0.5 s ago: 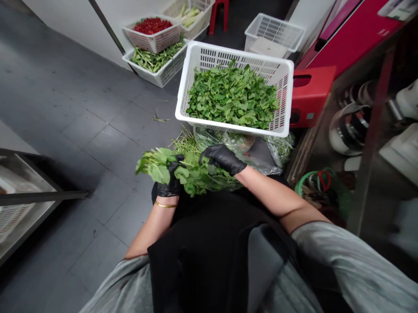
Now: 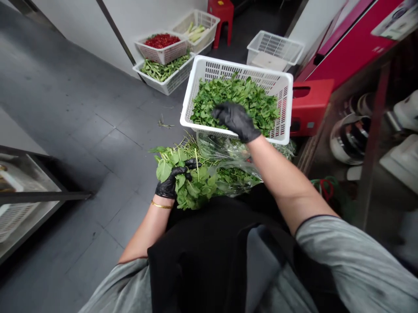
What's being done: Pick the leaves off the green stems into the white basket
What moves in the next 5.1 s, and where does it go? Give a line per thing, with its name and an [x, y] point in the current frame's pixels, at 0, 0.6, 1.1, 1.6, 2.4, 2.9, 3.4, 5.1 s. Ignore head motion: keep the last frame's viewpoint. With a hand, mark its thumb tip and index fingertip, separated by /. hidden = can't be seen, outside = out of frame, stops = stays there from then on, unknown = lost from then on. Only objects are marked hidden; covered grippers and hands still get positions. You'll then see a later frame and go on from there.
bunch of leafy green stems: [183, 176] [185, 184] [191, 176] [164, 178] [190, 178] [193, 176] [189, 174] [192, 171]
left hand: [189, 171]/[191, 161] [190, 172]/[184, 163] [187, 182]/[192, 160] [154, 165]/[168, 160] [186, 183]/[192, 178] [208, 183]/[200, 172] unknown
right hand: [209, 120]/[210, 118] [176, 177]/[187, 177] [169, 141]/[171, 141] [191, 186]/[187, 184] [200, 158]/[205, 164] [190, 170]/[202, 172] [205, 160]/[207, 165] [211, 166]/[201, 156]

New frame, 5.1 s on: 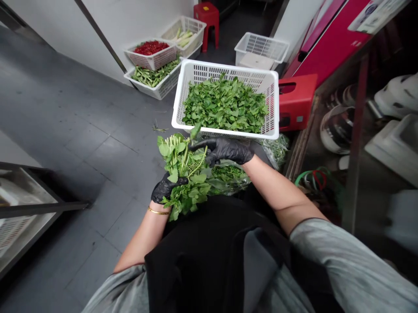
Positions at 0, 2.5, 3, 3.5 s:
bunch of leafy green stems: [184, 170] [163, 167] [162, 168] [152, 168]
left hand: [188, 181]/[184, 172] [167, 162]/[162, 161] [173, 167]/[165, 160] [161, 166]/[155, 160]
right hand: [201, 164]/[193, 156] [183, 160]/[188, 162] [158, 148]/[164, 148] [162, 146]/[169, 147]

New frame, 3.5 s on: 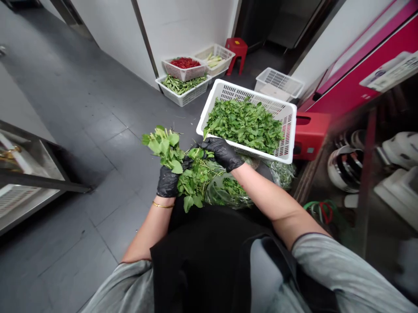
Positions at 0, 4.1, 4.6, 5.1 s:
bunch of leafy green stems: [180, 163] [161, 169] [176, 179] [201, 196]
single leafy green stem: hidden hidden [210, 169] [241, 187]
left hand: [189, 163]/[182, 157] [171, 168]/[166, 171] unknown
right hand: [197, 145]/[200, 147] [198, 165]/[198, 167] [213, 177]/[210, 180] [229, 209]/[224, 200]

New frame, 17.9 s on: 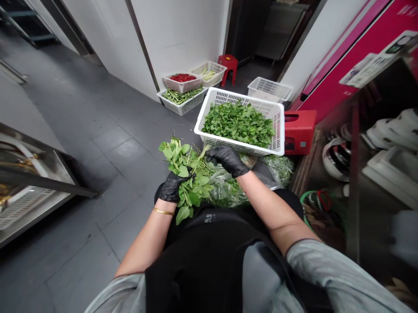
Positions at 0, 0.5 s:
left hand: [195, 176]/[188, 168] [204, 173]/[195, 164]

